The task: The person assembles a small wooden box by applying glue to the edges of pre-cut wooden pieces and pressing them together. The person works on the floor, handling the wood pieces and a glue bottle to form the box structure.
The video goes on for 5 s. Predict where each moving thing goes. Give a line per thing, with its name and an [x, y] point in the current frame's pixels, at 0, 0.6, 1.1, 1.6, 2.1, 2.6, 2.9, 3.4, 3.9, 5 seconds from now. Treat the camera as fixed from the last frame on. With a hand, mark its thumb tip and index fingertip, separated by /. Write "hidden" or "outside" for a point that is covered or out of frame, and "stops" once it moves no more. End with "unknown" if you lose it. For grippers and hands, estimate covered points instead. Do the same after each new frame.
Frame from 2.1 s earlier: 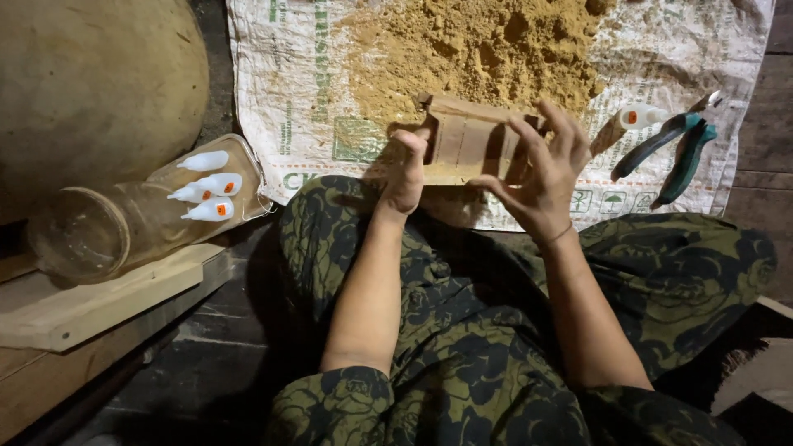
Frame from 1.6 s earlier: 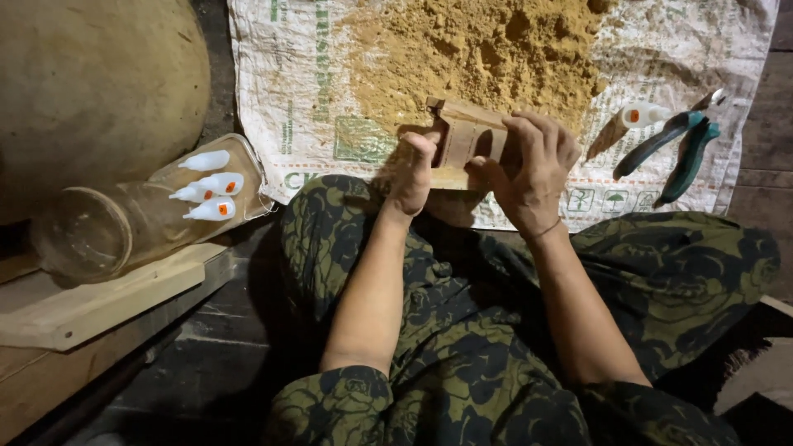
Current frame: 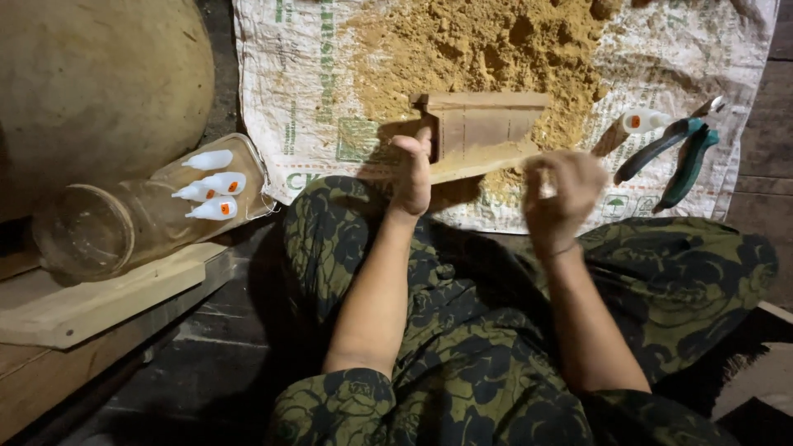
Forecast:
small wooden box: [481, 134] [486, 136] [483, 126] [475, 136] [484, 141] [495, 152] [513, 149] [475, 170] [473, 148] [497, 149]
small white glue bottle: [637, 123] [637, 123] [637, 123] [637, 123] [637, 123] [637, 123] [637, 123] [618, 149] [596, 179] [511, 217]
left hand: [412, 126]/[435, 109] [445, 151]/[428, 121] [438, 144]/[455, 113] [428, 146]/[395, 121] [417, 148]/[392, 124] [411, 155]/[430, 133] [447, 143]/[456, 122] [384, 210]/[414, 154] [384, 186]/[391, 170] [415, 156]/[437, 133]
right hand: [528, 161]/[529, 169] [467, 193]/[444, 182] [466, 186]/[441, 176] [599, 158]/[587, 162] [540, 170]/[569, 139] [558, 158]/[589, 140] [584, 151]/[605, 147] [619, 118]/[681, 112] [594, 181]/[593, 176] [501, 224]/[514, 211]

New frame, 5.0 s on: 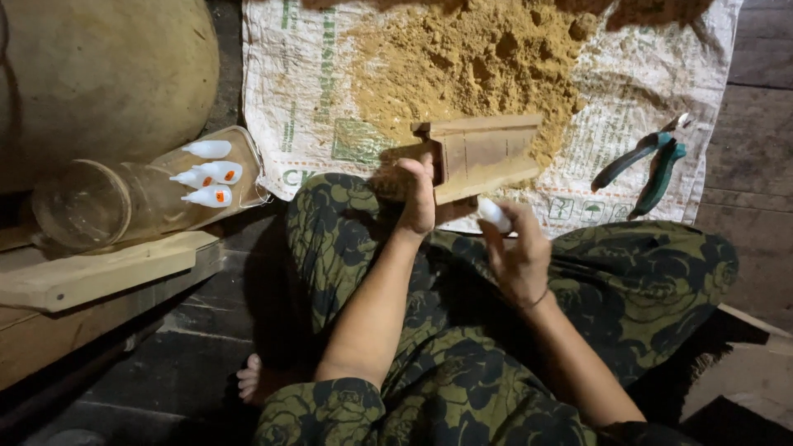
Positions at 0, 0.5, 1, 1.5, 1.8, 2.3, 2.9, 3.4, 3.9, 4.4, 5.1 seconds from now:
small white glue bottle: [493, 216] [490, 221] [472, 223] [487, 219] [469, 225] [464, 224] [464, 223] [461, 223] [458, 222] [465, 220] [482, 222]
left hand: [406, 159]/[428, 140] [410, 151]/[435, 132] [409, 148]/[427, 132] [402, 155]/[430, 144] [401, 143]/[440, 127] [407, 159]/[438, 139] [410, 162]/[442, 140] [407, 145]/[435, 130] [412, 149]/[441, 131] [404, 152]/[442, 124] [403, 156]/[434, 141]
right hand: [483, 222]/[495, 208] [480, 225]/[494, 210] [470, 225]/[476, 213] [483, 222]/[491, 210] [470, 228]/[475, 216] [468, 223]/[468, 214] [469, 221]/[467, 211] [468, 220]/[465, 213] [461, 220]/[461, 214] [467, 217]/[468, 211] [480, 216]/[485, 211]

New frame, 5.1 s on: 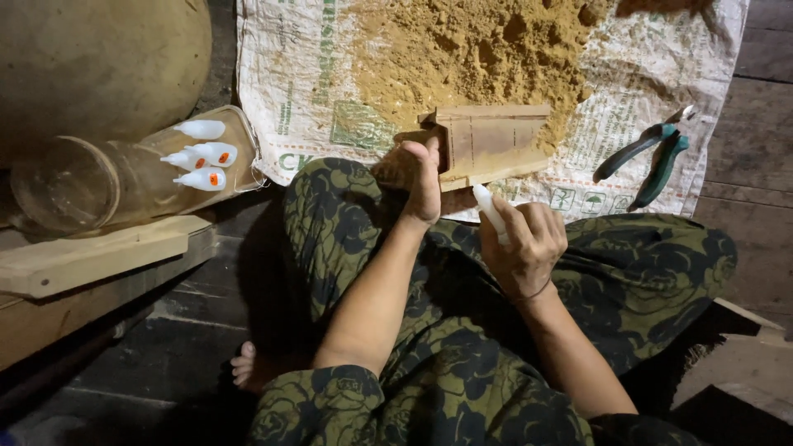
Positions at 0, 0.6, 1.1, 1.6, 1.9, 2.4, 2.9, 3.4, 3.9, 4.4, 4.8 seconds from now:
small wooden box: [489, 144] [488, 144] [485, 144] [481, 145] [481, 145] [478, 145] [423, 87] [407, 67] [407, 78] [468, 107] [488, 120]
small white glue bottle: [491, 212] [505, 206] [518, 199] [532, 197] [539, 196] [552, 190] [585, 177] [620, 128] [598, 134] [593, 136] [589, 137]
left hand: [407, 142]/[439, 127] [403, 147]/[431, 131] [405, 149]/[426, 130] [400, 150]/[427, 129] [398, 151]/[430, 129] [395, 145]/[421, 127] [429, 142]/[414, 119] [411, 124]/[375, 66] [410, 91]/[384, 65] [446, 161]/[425, 146] [456, 164]/[462, 143]
right hand: [487, 206]/[493, 202] [502, 204]/[509, 196] [516, 199]/[522, 194] [534, 196]/[536, 190] [539, 196]/[543, 188] [548, 197]/[560, 188] [568, 177]/[593, 172] [605, 129]/[632, 118] [592, 136]/[610, 119] [580, 123]/[555, 125] [533, 141]/[523, 148]

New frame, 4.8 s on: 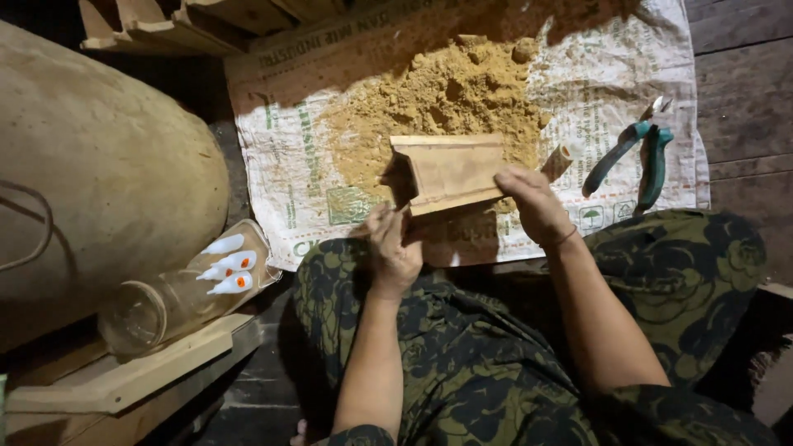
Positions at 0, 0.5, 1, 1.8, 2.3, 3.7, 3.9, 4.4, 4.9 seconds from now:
small wooden box: [449, 173] [407, 188] [408, 187] [409, 188] [423, 195] [438, 199] [437, 196] [439, 197] [446, 200]
left hand: [420, 224]/[417, 206] [409, 226]/[419, 200] [341, 201]/[310, 195] [426, 242]/[343, 157] [437, 245]/[362, 160] [453, 244]/[381, 151] [453, 241]/[379, 150] [453, 241]/[383, 152] [469, 244]/[402, 159]
right hand: [500, 178]/[494, 187] [498, 170]/[496, 159] [494, 167]/[489, 161] [474, 176]/[471, 167] [476, 149]/[476, 139] [468, 165]/[469, 144] [472, 151]/[467, 137] [484, 162]/[481, 150] [518, 131]/[517, 135]

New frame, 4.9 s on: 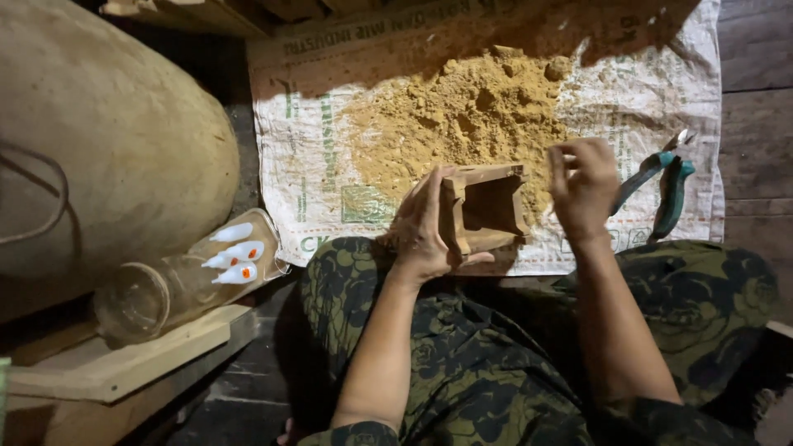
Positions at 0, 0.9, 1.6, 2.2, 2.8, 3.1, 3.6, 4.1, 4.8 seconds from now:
small wooden box: [478, 211] [476, 204] [477, 205] [465, 197] [460, 194] [469, 197] [448, 190] [454, 190] [457, 190]
left hand: [496, 258]/[441, 166] [470, 214]/[453, 171] [462, 210]/[448, 169] [476, 239]/[417, 160] [481, 240]/[421, 155] [479, 234]/[423, 159] [452, 216]/[397, 158] [435, 217]/[406, 160] [435, 219]/[413, 163]
right hand: [549, 148]/[548, 152] [476, 205]/[466, 197] [481, 205]/[460, 197] [543, 196]/[531, 192] [531, 201]/[532, 203] [528, 214]/[522, 218] [523, 204]/[526, 188] [516, 197]/[517, 199] [517, 217]/[502, 214]

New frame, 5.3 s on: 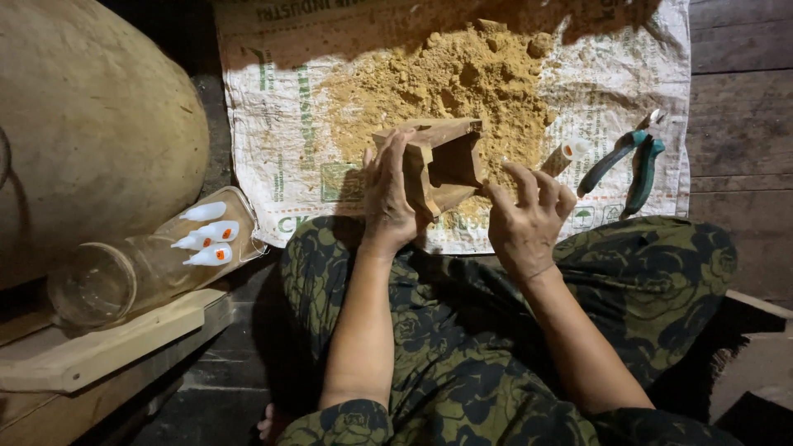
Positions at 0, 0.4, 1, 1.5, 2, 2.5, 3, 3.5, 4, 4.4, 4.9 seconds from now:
small wooden box: [441, 167] [415, 158] [418, 156] [423, 159] [427, 160] [425, 158] [424, 154] [414, 149] [413, 139] [412, 140] [405, 142]
left hand: [421, 196]/[401, 138] [431, 190]/[360, 123] [422, 189]/[365, 121] [425, 183]/[371, 127] [433, 187]/[376, 129] [432, 187]/[373, 127] [429, 192]/[368, 124] [429, 186]/[359, 116] [435, 177]/[360, 109] [434, 177]/[352, 112] [430, 179]/[345, 114]
right hand: [498, 187]/[490, 188] [497, 142]/[498, 133] [489, 160]/[489, 164] [490, 180]/[480, 180] [503, 176]/[486, 180] [515, 174]/[486, 173] [483, 159]/[481, 157] [494, 157]/[492, 159] [421, 189]/[423, 187] [413, 182]/[417, 177] [427, 155]/[427, 146]

